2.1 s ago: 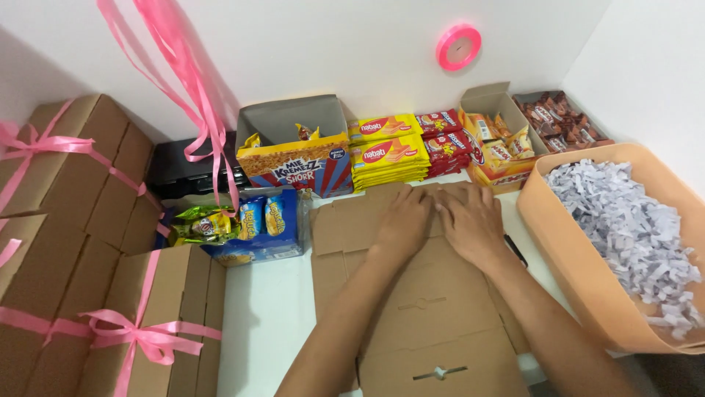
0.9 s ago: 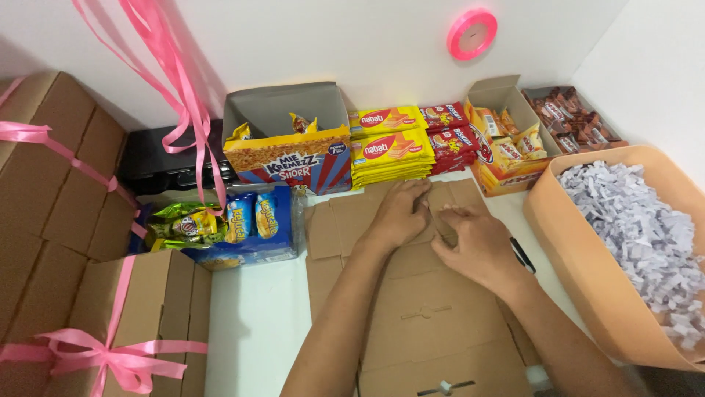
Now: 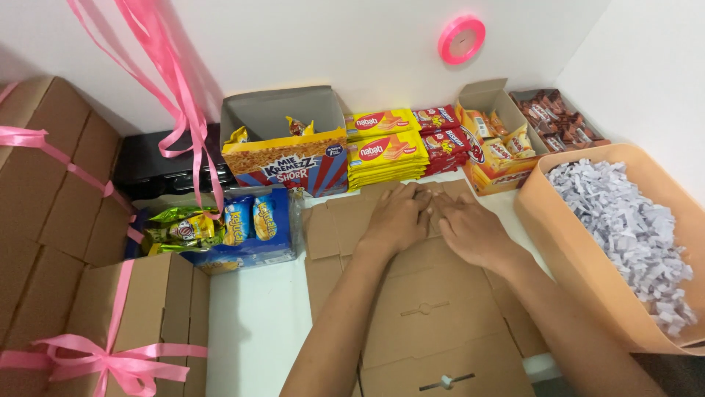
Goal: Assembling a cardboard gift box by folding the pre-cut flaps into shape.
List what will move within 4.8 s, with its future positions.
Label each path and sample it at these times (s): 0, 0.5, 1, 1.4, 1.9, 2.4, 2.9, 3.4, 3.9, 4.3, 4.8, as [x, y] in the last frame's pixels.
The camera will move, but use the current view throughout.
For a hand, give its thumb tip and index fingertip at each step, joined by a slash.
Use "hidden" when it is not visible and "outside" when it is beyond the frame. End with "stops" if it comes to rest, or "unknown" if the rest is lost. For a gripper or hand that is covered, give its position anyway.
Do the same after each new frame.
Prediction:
left hand: [427, 213]/[431, 199] [427, 212]/[433, 196] [426, 211]/[433, 196] [426, 213]/[434, 196] [427, 213]/[433, 197] [428, 212]/[433, 194] [428, 212]/[434, 194] [424, 214]/[433, 193] [420, 214]/[430, 187] [413, 205]/[429, 186] [413, 202]/[427, 186]
right hand: [441, 217]/[436, 202] [465, 246]/[445, 220] [445, 211]/[435, 201] [469, 251]/[451, 225] [449, 213]/[436, 201] [450, 236]/[441, 227] [441, 205]/[434, 192] [442, 247]/[437, 235] [426, 212]/[422, 197] [445, 245]/[436, 226] [429, 211]/[425, 198]

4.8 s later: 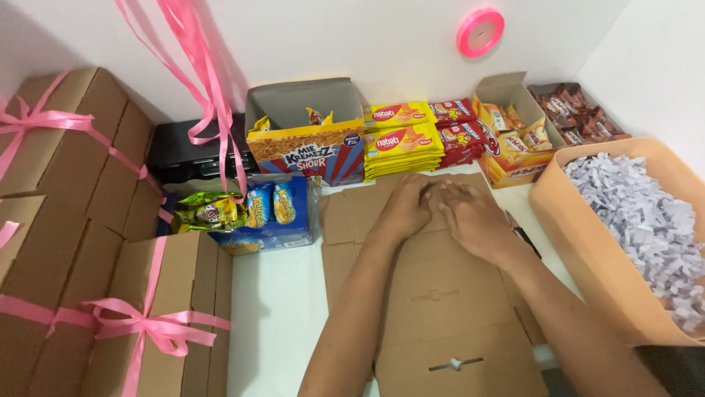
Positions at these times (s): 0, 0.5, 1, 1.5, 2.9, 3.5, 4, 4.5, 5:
left hand: [428, 194]/[442, 179] [380, 209]/[363, 198] [346, 212]/[339, 196] [398, 260]/[405, 248] [427, 266]/[408, 251] [433, 262]/[403, 243] [419, 272]/[410, 244] [433, 265]/[406, 245] [417, 271]/[408, 246]
right hand: [443, 203]/[440, 191] [451, 218]/[450, 213] [384, 229]/[404, 192] [406, 217]/[401, 191] [372, 220]/[354, 213] [374, 218]/[358, 211] [389, 239]/[372, 236] [387, 214]/[369, 199] [387, 231]/[368, 237]

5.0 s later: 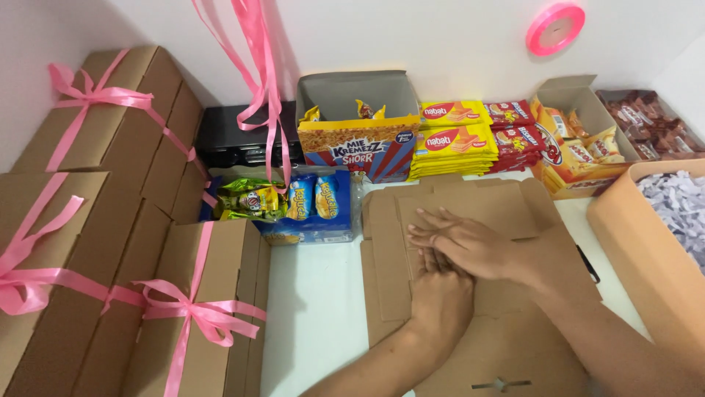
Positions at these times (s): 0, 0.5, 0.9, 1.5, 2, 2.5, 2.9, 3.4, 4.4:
left hand: [456, 279]/[447, 251] [474, 275]/[447, 251] [461, 279]/[450, 266] [453, 280]/[453, 280] [469, 273]/[444, 247] [472, 275]/[445, 247] [460, 277]/[445, 244] [462, 273]/[443, 249] [424, 221]/[403, 202]
right hand: [431, 235]/[408, 240] [417, 219]/[397, 205] [425, 243]/[403, 243] [419, 233]/[402, 220] [435, 235]/[407, 246] [415, 217]/[397, 205] [448, 240]/[424, 235] [433, 206]/[411, 211] [491, 217]/[497, 200]

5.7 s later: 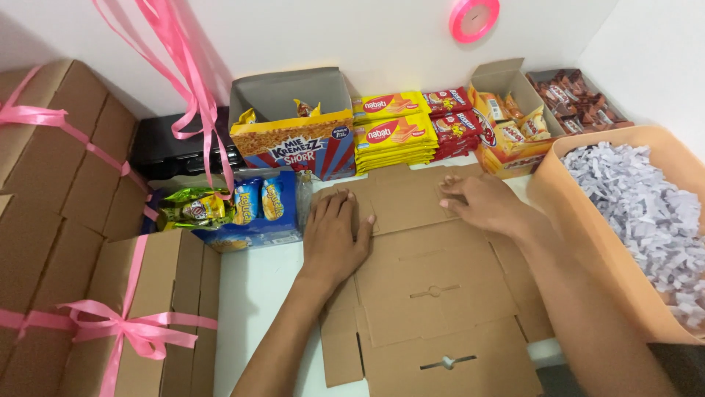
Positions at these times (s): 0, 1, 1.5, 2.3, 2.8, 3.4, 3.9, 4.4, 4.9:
brown die-cut cardboard box blank: [433, 279] [430, 280] [426, 280] [421, 272] stops
left hand: [371, 215]/[353, 197] [370, 224]/[330, 175] [372, 214]/[336, 181] [359, 206]/[334, 189] [365, 221]/[356, 207] [365, 221]/[356, 204] [364, 220]/[351, 215] [342, 211]/[331, 187] [367, 243]/[340, 186]
right hand: [443, 201]/[439, 191] [465, 166]/[476, 164] [442, 365]/[438, 298] [424, 354]/[437, 309] [427, 344]/[437, 310] [445, 275]/[447, 262] [438, 226]/[434, 227] [426, 224]/[437, 207] [421, 225]/[458, 195]

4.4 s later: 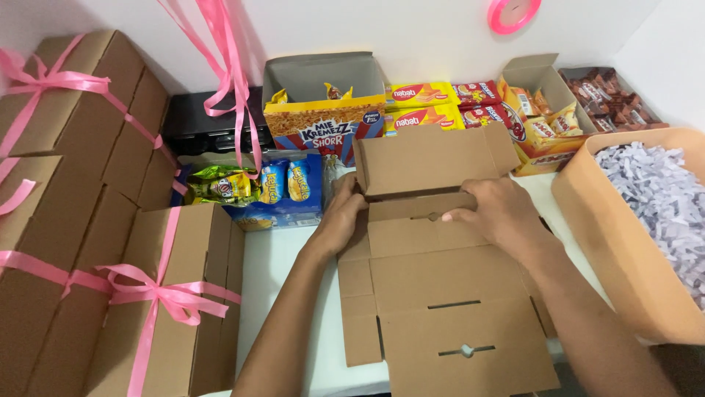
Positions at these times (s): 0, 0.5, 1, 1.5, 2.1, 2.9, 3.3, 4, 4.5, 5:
left hand: [374, 195]/[359, 172] [396, 228]/[370, 171] [396, 227]/[369, 165] [389, 221]/[374, 169] [392, 221]/[376, 172] [393, 221]/[373, 169] [397, 220]/[372, 166] [391, 221]/[377, 170] stops
right hand: [454, 214]/[464, 198] [447, 215]/[487, 187] [454, 265]/[481, 223] [366, 315]/[386, 238] [443, 274]/[463, 223] [356, 300]/[384, 247] [452, 263]/[483, 228] [366, 308]/[384, 242] [464, 261]/[488, 218] [365, 303]/[388, 246]

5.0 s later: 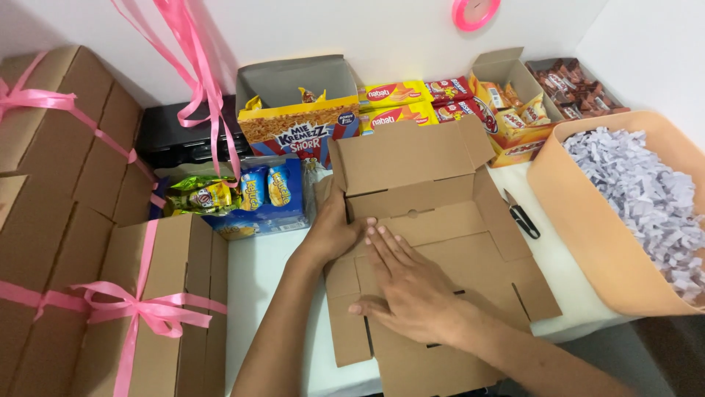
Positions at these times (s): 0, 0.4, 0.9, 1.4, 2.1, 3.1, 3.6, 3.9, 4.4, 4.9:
right hand: [348, 302]/[369, 245] [445, 249]/[465, 216] [363, 280]/[393, 233] [439, 248]/[459, 218] [337, 296]/[364, 235] [413, 249]/[444, 218] [327, 298]/[356, 245] [392, 259]/[412, 230] [419, 238]/[453, 214] [360, 280]/[380, 232]

